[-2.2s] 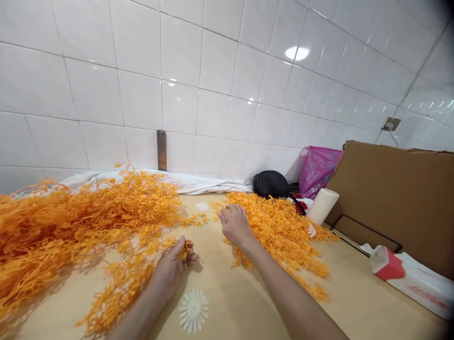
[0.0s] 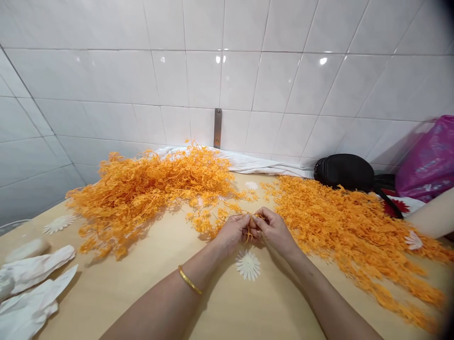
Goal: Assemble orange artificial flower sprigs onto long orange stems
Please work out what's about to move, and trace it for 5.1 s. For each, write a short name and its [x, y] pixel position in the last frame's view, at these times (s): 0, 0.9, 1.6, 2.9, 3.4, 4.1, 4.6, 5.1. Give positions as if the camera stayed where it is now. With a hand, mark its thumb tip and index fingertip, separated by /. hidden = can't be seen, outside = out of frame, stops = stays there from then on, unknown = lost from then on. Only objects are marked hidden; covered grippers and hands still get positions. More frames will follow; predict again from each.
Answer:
left hand: [254, 215]/[257, 228] [252, 231]/[255, 229] [250, 216]/[242, 218] [253, 219]/[245, 220] [249, 215]/[242, 222] [251, 224]/[245, 220] [248, 223]/[245, 222] [246, 224]/[244, 222]

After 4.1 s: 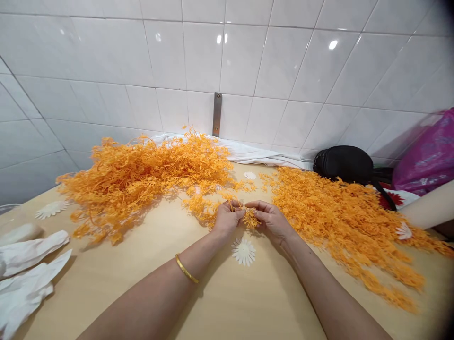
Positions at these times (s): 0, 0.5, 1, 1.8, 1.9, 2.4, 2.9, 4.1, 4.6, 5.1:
long orange stem with flower sprigs: [248, 217] [247, 217] [248, 216] [250, 219] [250, 219] [247, 218] [246, 221] [246, 227] [237, 221] [238, 213]
left hand: [249, 212]/[244, 208] [246, 212]/[243, 211] [244, 212]/[242, 210] [248, 212]/[244, 211] [249, 210]/[243, 210] [252, 223]/[245, 220] [254, 214]/[247, 215] [255, 205]/[254, 218] [233, 192]/[239, 203] [241, 198]/[240, 202]
right hand: [250, 213]/[247, 207] [249, 210]/[245, 210] [247, 203]/[252, 213] [250, 210]/[250, 213] [250, 208]/[249, 213] [251, 209]/[258, 216] unknown

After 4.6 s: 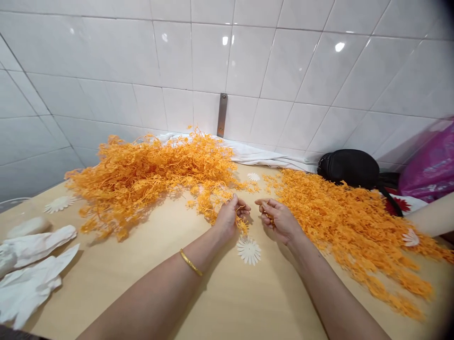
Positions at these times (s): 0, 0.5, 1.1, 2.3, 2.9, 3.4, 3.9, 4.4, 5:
long orange stem with flower sprigs: [241, 222] [243, 214] [252, 217] [252, 219] [250, 217] [255, 217] [251, 215] [252, 223] [249, 216]
left hand: [237, 193]/[244, 204] [246, 199]/[244, 202] [254, 210]/[250, 209] [255, 210]/[250, 213] [253, 206]/[246, 208] [258, 213]/[255, 213] [260, 222]/[259, 222] [261, 218]/[257, 219] [249, 207]/[249, 208]
right hand: [261, 203]/[262, 204] [257, 206]/[265, 214] [266, 204]/[270, 209] [256, 215]/[252, 213] [254, 224]/[254, 221] [259, 210]/[257, 211] [259, 215]/[257, 212] [269, 195]/[271, 206] [252, 206]/[253, 216]

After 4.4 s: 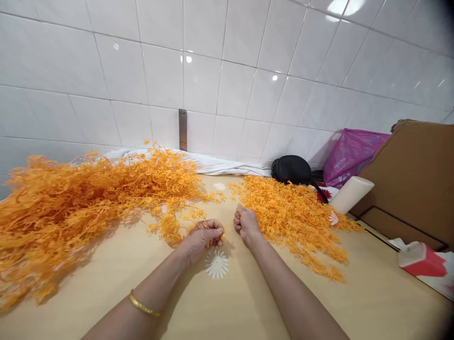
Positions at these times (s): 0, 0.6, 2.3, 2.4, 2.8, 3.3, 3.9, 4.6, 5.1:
long orange stem with flower sprigs: [216, 234] [213, 228] [226, 225] [226, 222] [214, 232] [222, 233] [227, 229] [208, 225] [212, 223]
flat white fabric daisy: [216, 263] [216, 263] [216, 263] [216, 263] [221, 245] [243, 247] stops
left hand: [223, 228]/[220, 230] [213, 218]/[212, 219] [233, 234]/[227, 223] unknown
right hand: [231, 204]/[234, 213] [214, 218]/[217, 227] [221, 209]/[224, 214] [222, 210]/[226, 220] [214, 227]/[218, 228] [227, 206]/[230, 214] [238, 198]/[238, 206] [268, 192]/[269, 188] [213, 227]/[218, 224]

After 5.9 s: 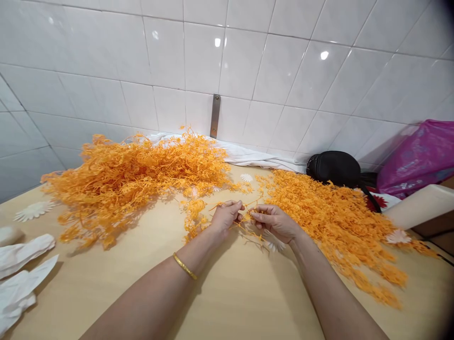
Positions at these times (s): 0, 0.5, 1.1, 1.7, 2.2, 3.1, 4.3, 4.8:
long orange stem with flower sprigs: [245, 220] [241, 221] [238, 220] [236, 217] [238, 214] [244, 219] [247, 225] [233, 228]
left hand: [245, 200]/[243, 208] [250, 208]/[246, 209] [241, 201]/[238, 209] [239, 203]/[239, 206] [233, 201]/[238, 203] [248, 203]/[247, 214] [253, 213]/[250, 213] [230, 204]/[229, 200]
right hand: [253, 215]/[253, 218] [255, 211]/[256, 213] [241, 215]/[252, 227] [244, 218]/[242, 225] [283, 207]/[282, 197] [248, 210]/[250, 213] [252, 209]/[248, 215] [238, 219]/[232, 219]

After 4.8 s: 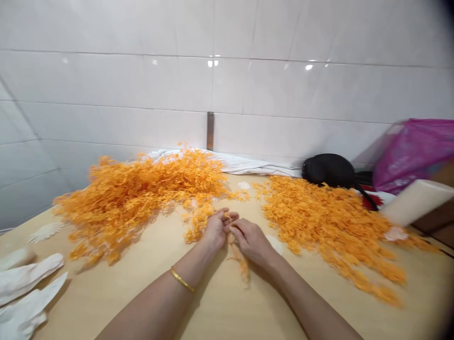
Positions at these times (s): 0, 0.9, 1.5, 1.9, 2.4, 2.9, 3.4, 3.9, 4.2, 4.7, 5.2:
long orange stem with flower sprigs: [231, 236] [215, 261] [242, 246] [235, 240] [234, 241] [233, 240] [233, 239] [234, 238] [235, 238] [236, 238] [240, 240]
left hand: [227, 213]/[227, 209] [237, 238]/[236, 250] [248, 229]/[249, 230] [242, 229]/[242, 224] [238, 219]/[239, 221] [240, 222]/[241, 219] [239, 222]/[238, 221] [236, 216]/[240, 218] [240, 222]/[242, 222] [236, 219]/[235, 220] [240, 219]/[242, 221]
right hand: [235, 227]/[229, 227] [234, 224]/[232, 206] [240, 212]/[243, 216] [252, 214]/[249, 214] [257, 213]/[259, 217] [248, 226]/[252, 230] [244, 225]/[241, 218] [244, 222]/[245, 226] [246, 218]/[248, 223] [259, 207]/[260, 206] [246, 216]/[245, 224]

